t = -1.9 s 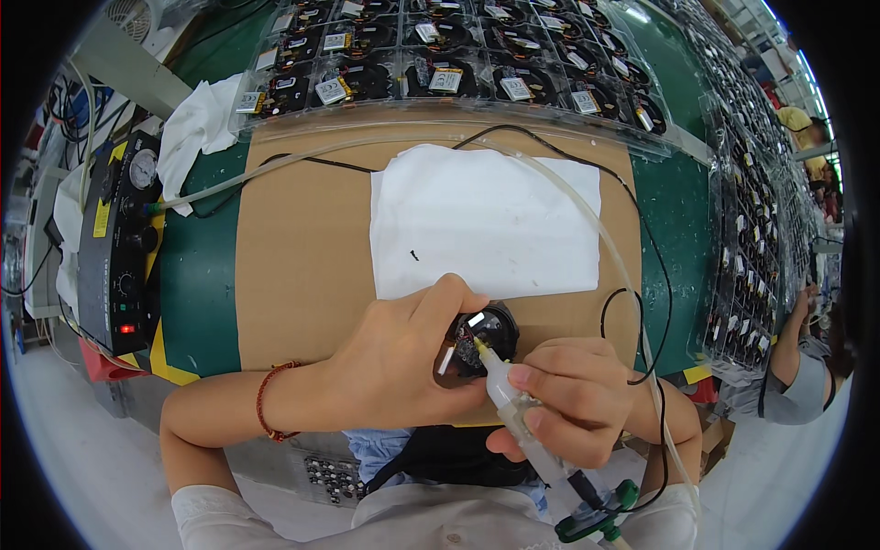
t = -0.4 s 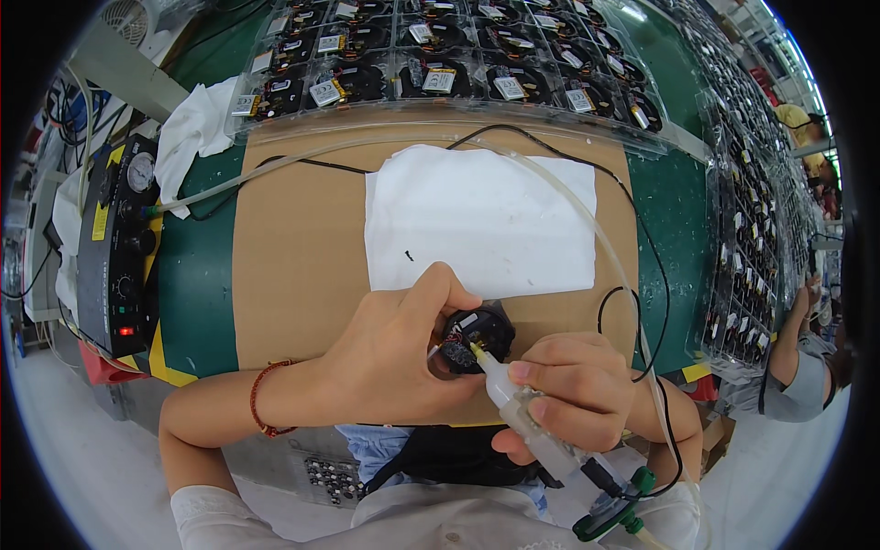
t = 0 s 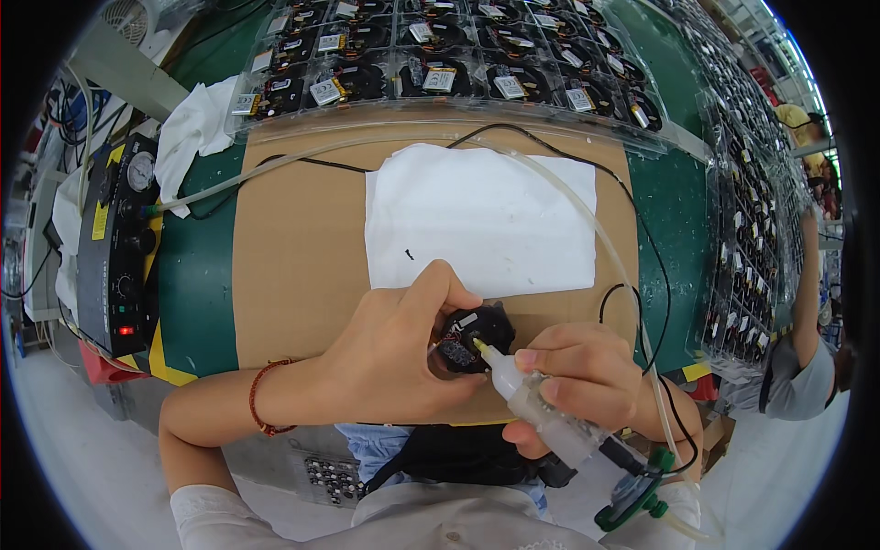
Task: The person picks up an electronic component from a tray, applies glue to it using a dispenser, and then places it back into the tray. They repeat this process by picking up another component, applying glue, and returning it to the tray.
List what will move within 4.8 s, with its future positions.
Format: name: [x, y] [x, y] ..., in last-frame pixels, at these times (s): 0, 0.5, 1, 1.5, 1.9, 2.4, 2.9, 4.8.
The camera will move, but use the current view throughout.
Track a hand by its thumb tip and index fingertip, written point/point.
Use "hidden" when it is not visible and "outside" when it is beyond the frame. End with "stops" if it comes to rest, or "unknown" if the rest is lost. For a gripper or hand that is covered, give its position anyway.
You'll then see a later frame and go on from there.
glue dispenser syringe with green cap: [564, 426] [603, 386] [622, 361] [623, 352] [622, 349] [621, 357] [623, 347] [630, 344]
right hand: [499, 426]/[546, 387] [518, 411]/[585, 333] [541, 383]/[593, 296] [564, 376]/[602, 296] [559, 371]/[602, 292] [544, 377]/[600, 292] [563, 373]/[600, 292] [574, 371]/[605, 287]

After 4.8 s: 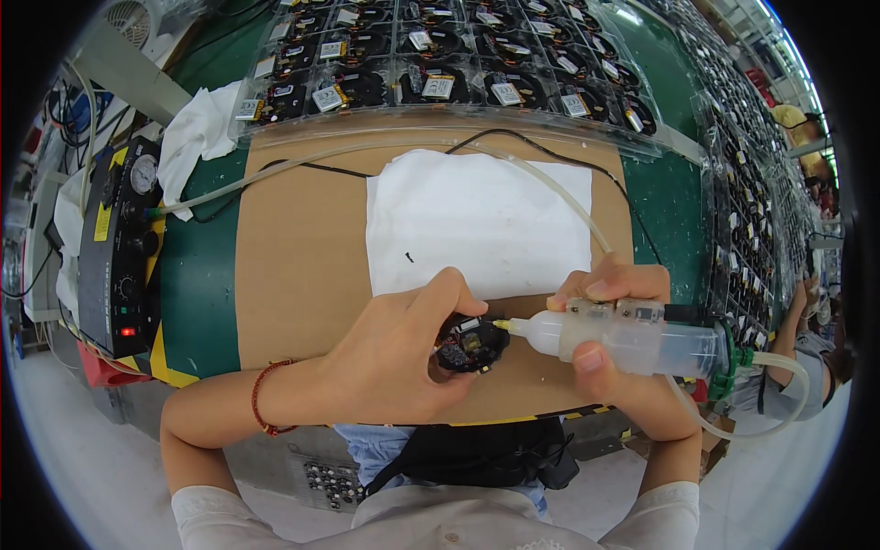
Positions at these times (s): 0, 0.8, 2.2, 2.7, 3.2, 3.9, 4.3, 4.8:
glue dispenser syringe with green cap: [627, 342] [598, 402] [579, 409] [582, 405] stops
round black component with battery: [470, 344] [461, 313] stops
left hand: [463, 372]/[467, 309] [462, 324]/[452, 283] stops
right hand: [572, 369]/[602, 288] [532, 418]/[585, 353] [512, 415]/[553, 363] [514, 407]/[563, 354] [514, 414]/[560, 358] [513, 410]/[565, 352] [515, 413]/[569, 353] [515, 417]/[567, 355]

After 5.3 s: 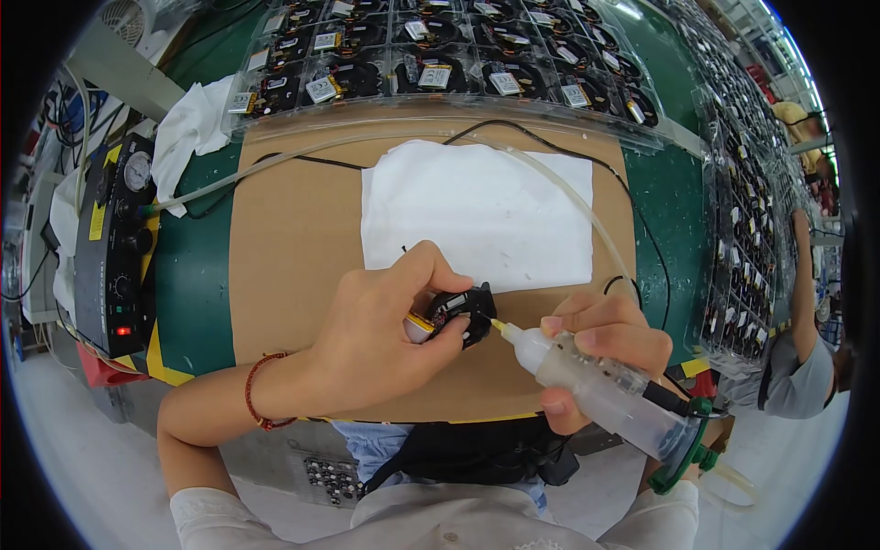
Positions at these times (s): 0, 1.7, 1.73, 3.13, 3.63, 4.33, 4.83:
glue dispenser syringe with green cap: [600, 389] [588, 383] [589, 383] [643, 359] [606, 292] [574, 312] [585, 297]
round black component with battery: [457, 315] [454, 316] [455, 316] [454, 316] [369, 57] hidden hidden
left hand: [458, 325]/[449, 292] [455, 324]/[448, 289] [455, 324]/[448, 289] [456, 322]/[450, 286] [384, 105]/[386, 31] outside outside
right hand: [523, 401]/[590, 338] [513, 388]/[577, 325] [514, 388]/[577, 324] [560, 359]/[636, 289] [539, 277]/[591, 232] [493, 299]/[563, 243] [507, 278]/[573, 225]

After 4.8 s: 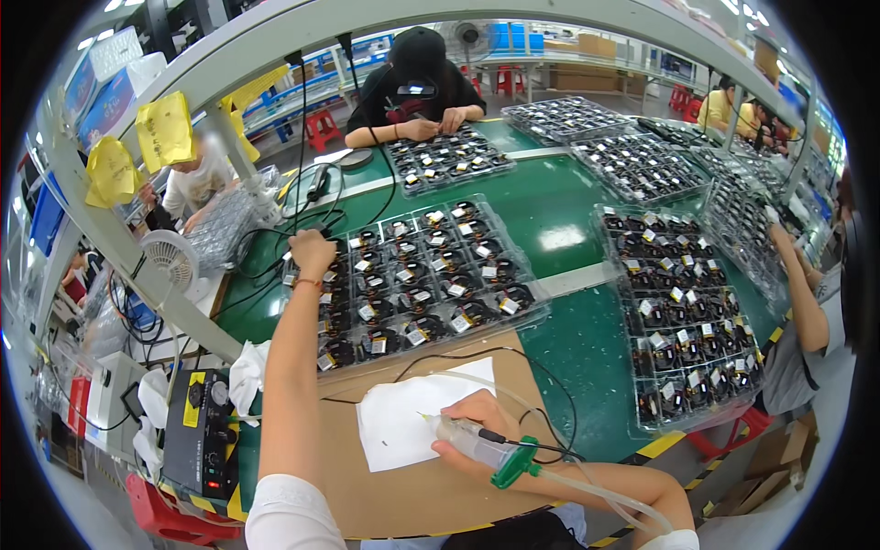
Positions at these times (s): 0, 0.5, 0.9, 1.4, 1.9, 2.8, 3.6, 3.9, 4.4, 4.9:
glue dispenser syringe with green cap: [481, 444] [487, 431] [496, 422] [519, 436] [480, 489] [465, 509] [462, 514] [462, 512] [454, 516] [453, 521]
round black component with battery: hidden [361, 360] [443, 495] [434, 475] stops
left hand: [327, 245]/[313, 244] [343, 357]/[345, 347] [431, 502]/[455, 477] [433, 496]/[445, 455] [427, 494]/[440, 455] [429, 493]/[437, 449] [430, 496]/[435, 454] [432, 493]/[435, 453] [439, 495]/[433, 452] unknown
right hand: [432, 446]/[450, 410] [439, 434]/[456, 405] [453, 421]/[465, 395] [477, 447]/[502, 404] [446, 505]/[456, 463] [439, 513]/[445, 484] [437, 518]/[444, 493] [439, 517]/[444, 494] [434, 516]/[442, 501] [430, 521]/[440, 511]

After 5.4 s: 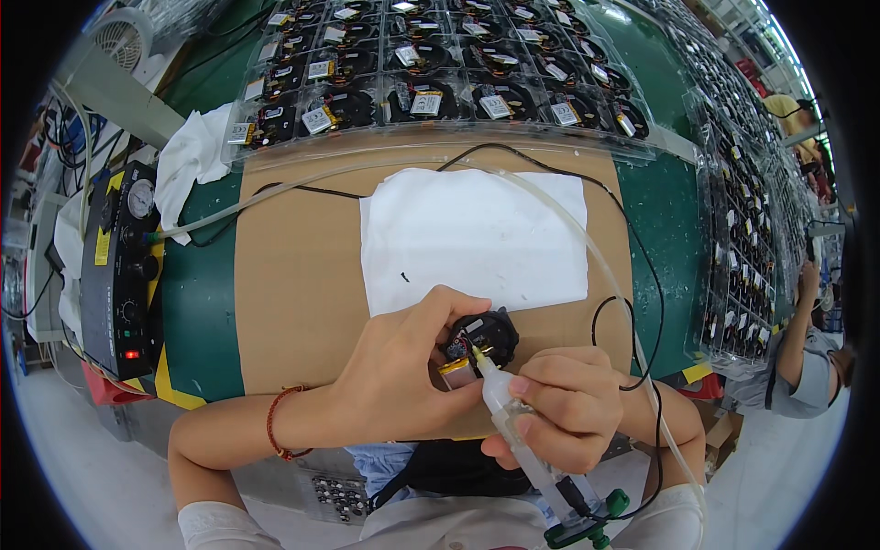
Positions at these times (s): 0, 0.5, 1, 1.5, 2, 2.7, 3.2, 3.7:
glue dispenser syringe with green cap: [531, 443] [539, 441] [550, 437] [592, 400] [612, 379] [621, 374] stops
right hand: [484, 430]/[520, 429] [490, 431]/[528, 423] [498, 432]/[540, 412] [519, 416]/[578, 348] [534, 402]/[589, 321] [542, 397]/[593, 315] stops

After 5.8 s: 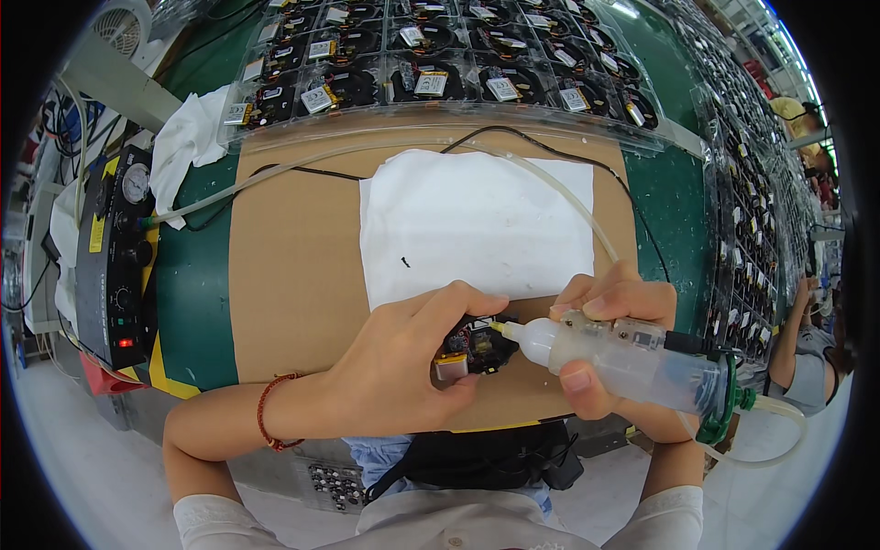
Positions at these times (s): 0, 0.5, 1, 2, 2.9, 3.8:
glue dispenser syringe with green cap: [622, 366] [621, 365] [626, 363] [582, 419] [584, 420] [589, 412]
round black component with battery: [476, 346] [475, 345] [473, 343] [462, 325] stops
left hand: [470, 373]/[495, 306] [466, 373]/[490, 307] [470, 376]/[478, 308] [452, 337]/[454, 299] stops
right hand: [542, 387]/[598, 296] [541, 389]/[599, 298] [557, 390]/[613, 300] [518, 428]/[560, 368] [515, 431]/[558, 372] [517, 425]/[563, 359]

